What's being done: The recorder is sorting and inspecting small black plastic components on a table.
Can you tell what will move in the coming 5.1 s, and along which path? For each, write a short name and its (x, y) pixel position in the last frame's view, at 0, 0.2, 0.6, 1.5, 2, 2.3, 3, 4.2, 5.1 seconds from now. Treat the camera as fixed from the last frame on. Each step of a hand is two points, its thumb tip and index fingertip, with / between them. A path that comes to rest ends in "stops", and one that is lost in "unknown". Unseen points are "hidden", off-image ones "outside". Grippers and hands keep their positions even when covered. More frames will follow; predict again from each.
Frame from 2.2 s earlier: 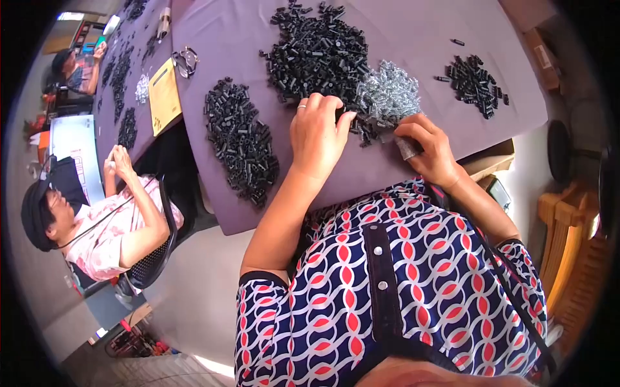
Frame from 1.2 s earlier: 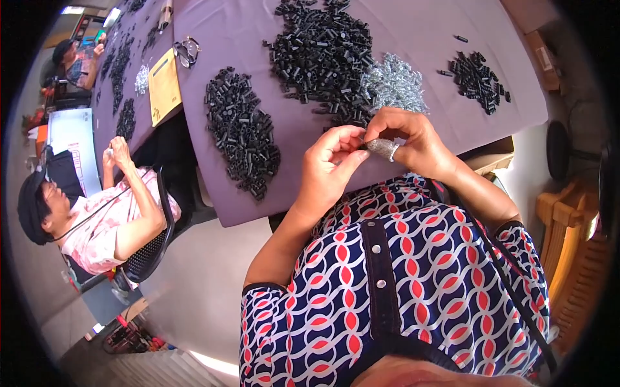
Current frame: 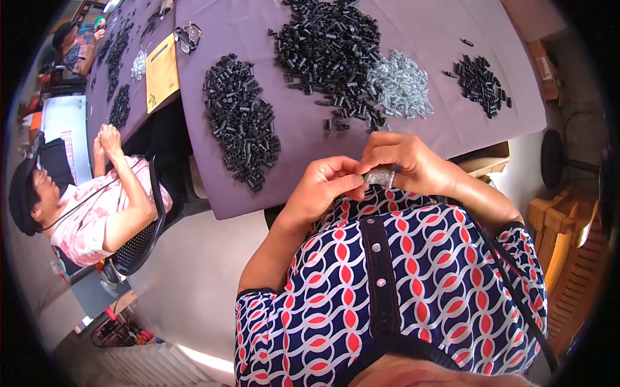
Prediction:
small black plastic sleeve: (342, 151) (338, 153) (320, 149) (322, 141) (349, 148) (356, 150) (366, 157) hidden (370, 145)
left hand: (358, 177)/(364, 173) (334, 159)/(339, 154) (314, 153)/(320, 149) (313, 139)/(328, 151) (340, 144)/(352, 149) (350, 150)/(357, 149) (363, 146)/(366, 168) (366, 151)/(361, 155) (360, 140)/(370, 142)
right hand: (385, 178)/(364, 172) (382, 140)/(359, 125) (377, 114)/(358, 103) (386, 144)/(375, 131) (369, 151)/(358, 142) (376, 153)/(365, 146) (395, 157)/(377, 153) (378, 162)/(377, 153) (370, 167)/(364, 131)

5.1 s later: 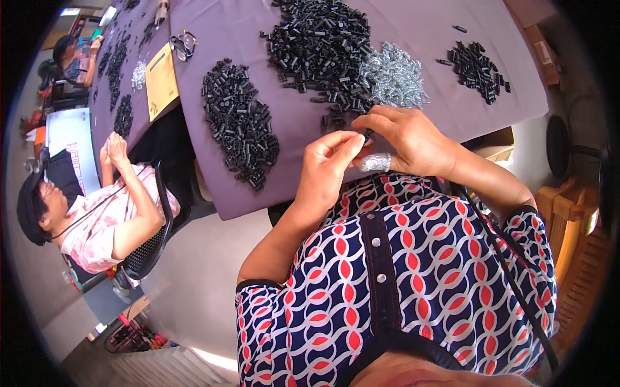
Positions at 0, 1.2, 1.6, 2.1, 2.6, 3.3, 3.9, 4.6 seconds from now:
small black plastic sleeve: hidden hidden (340, 122) (327, 123) (328, 122) (369, 139) (337, 136) (368, 158)
left hand: (356, 135)/(366, 136) (360, 147)/(375, 147) (337, 129)/(335, 123) (326, 130)/(320, 120) (327, 127)/(324, 119) (368, 143)/(368, 136) (336, 137)/(342, 129) (363, 159)/(366, 148)
right hand: (366, 161)/(359, 125) (364, 162)/(357, 134) (407, 111)/(404, 78) (423, 118)/(403, 99) (405, 126)/(391, 116) (378, 137)/(376, 127) (392, 151)/(382, 139) (385, 158)/(374, 148)

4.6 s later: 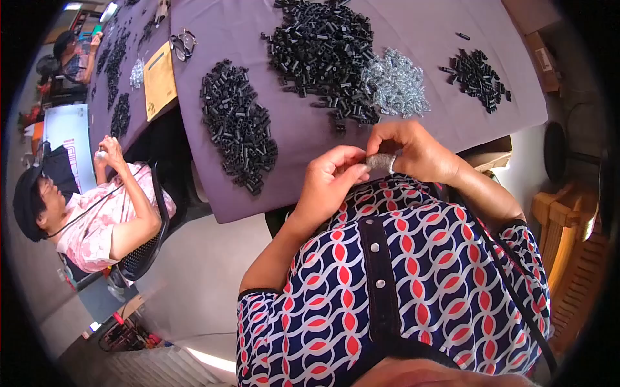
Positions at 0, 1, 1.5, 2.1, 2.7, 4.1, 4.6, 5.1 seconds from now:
small black plastic sleeve: (366, 164) (341, 151) (328, 145) (328, 144) (351, 145) (353, 150) (356, 145) (358, 140)
left hand: (361, 165)/(364, 155) (364, 184)/(366, 173) (328, 152)/(329, 143) (327, 151)/(329, 142) (349, 151)/(350, 143) (352, 153)/(352, 147) (354, 149)/(354, 142) (351, 149)/(361, 151)
right hand: (384, 165)/(373, 155) (378, 178)/(371, 163) (363, 139)/(346, 128) (358, 140)/(347, 128) (367, 141)/(360, 135) (365, 156)/(366, 146) (364, 146)/(372, 151) (380, 161)/(369, 143)

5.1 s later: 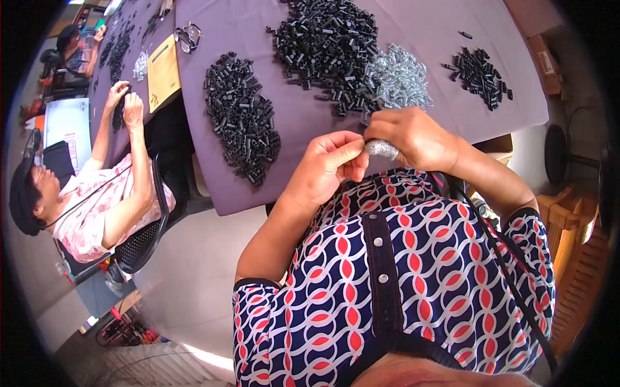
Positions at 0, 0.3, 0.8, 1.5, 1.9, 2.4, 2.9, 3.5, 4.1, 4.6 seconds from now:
small black plastic sleeve: hidden hidden hidden hidden hidden hidden (337, 161) (344, 146) (364, 147) (356, 154)
left hand: (355, 141)/(365, 144) (353, 131)/(361, 128) (360, 141)/(368, 138) (376, 142)/(375, 142) (330, 106)/(326, 91) (322, 110)/(319, 103) (331, 134)/(326, 123) (346, 151)/(339, 146) (360, 151)/(360, 144) (352, 158)/(356, 152)
right hand: (383, 154)/(373, 136) (366, 161)/(365, 124) (362, 158)/(362, 132) (382, 152)/(376, 127) (451, 83)/(457, 52) (401, 139)/(376, 119) (381, 129)/(369, 118) (382, 136)/(377, 126) (378, 151)/(370, 142) (378, 146)/(374, 131)

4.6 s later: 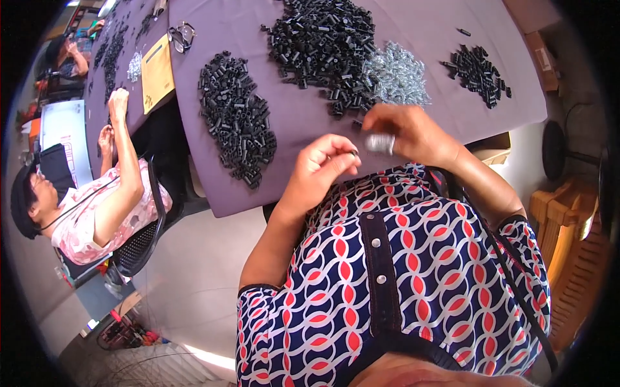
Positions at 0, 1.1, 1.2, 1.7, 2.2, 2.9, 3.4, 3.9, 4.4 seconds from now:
small black plastic sleeve: (354, 153) (343, 134) (344, 134) (351, 138) (365, 149) hidden hidden (373, 145) (373, 146)
left hand: (350, 157)/(353, 151) (341, 138)/(344, 133) (342, 138)/(344, 133) (349, 141)/(350, 134) (360, 150)/(364, 147) (369, 163)/(372, 159) (366, 179)/(371, 176) (367, 148)/(368, 143) (369, 151)/(369, 148)
right hand: (376, 144)/(372, 130) (365, 134)/(351, 128) (363, 135)/(352, 129) (387, 140)/(365, 130) (395, 153)/(371, 146) (381, 162)/(369, 149) (388, 181)/(380, 170) (386, 158)/(380, 130) (378, 160)/(374, 137)

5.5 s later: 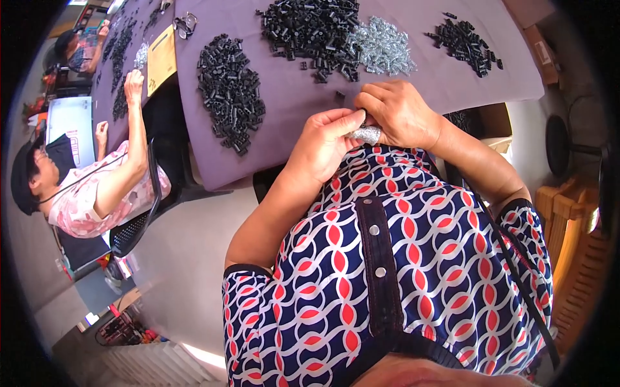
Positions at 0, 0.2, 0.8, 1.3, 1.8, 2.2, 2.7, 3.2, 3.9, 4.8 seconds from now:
small black plastic sleeve: (340, 95) (340, 95) (341, 96) (338, 94) (335, 95) (328, 84) (331, 85) stops
left hand: (353, 113)/(365, 116) (360, 125)/(370, 130) (340, 99)/(338, 90) (337, 97)/(333, 94) (334, 97)/(330, 94) (328, 90)/(323, 87) (329, 89)/(327, 82) stops
right hand: (357, 131)/(364, 108) (363, 145)/(368, 125) (448, 65)/(450, 53) (461, 51)/(455, 26) (439, 49)/(434, 33) (421, 71)/(405, 50) (380, 88)/(362, 76) (374, 87)/(353, 72) (365, 83)/(348, 69) (364, 85)/(354, 73)

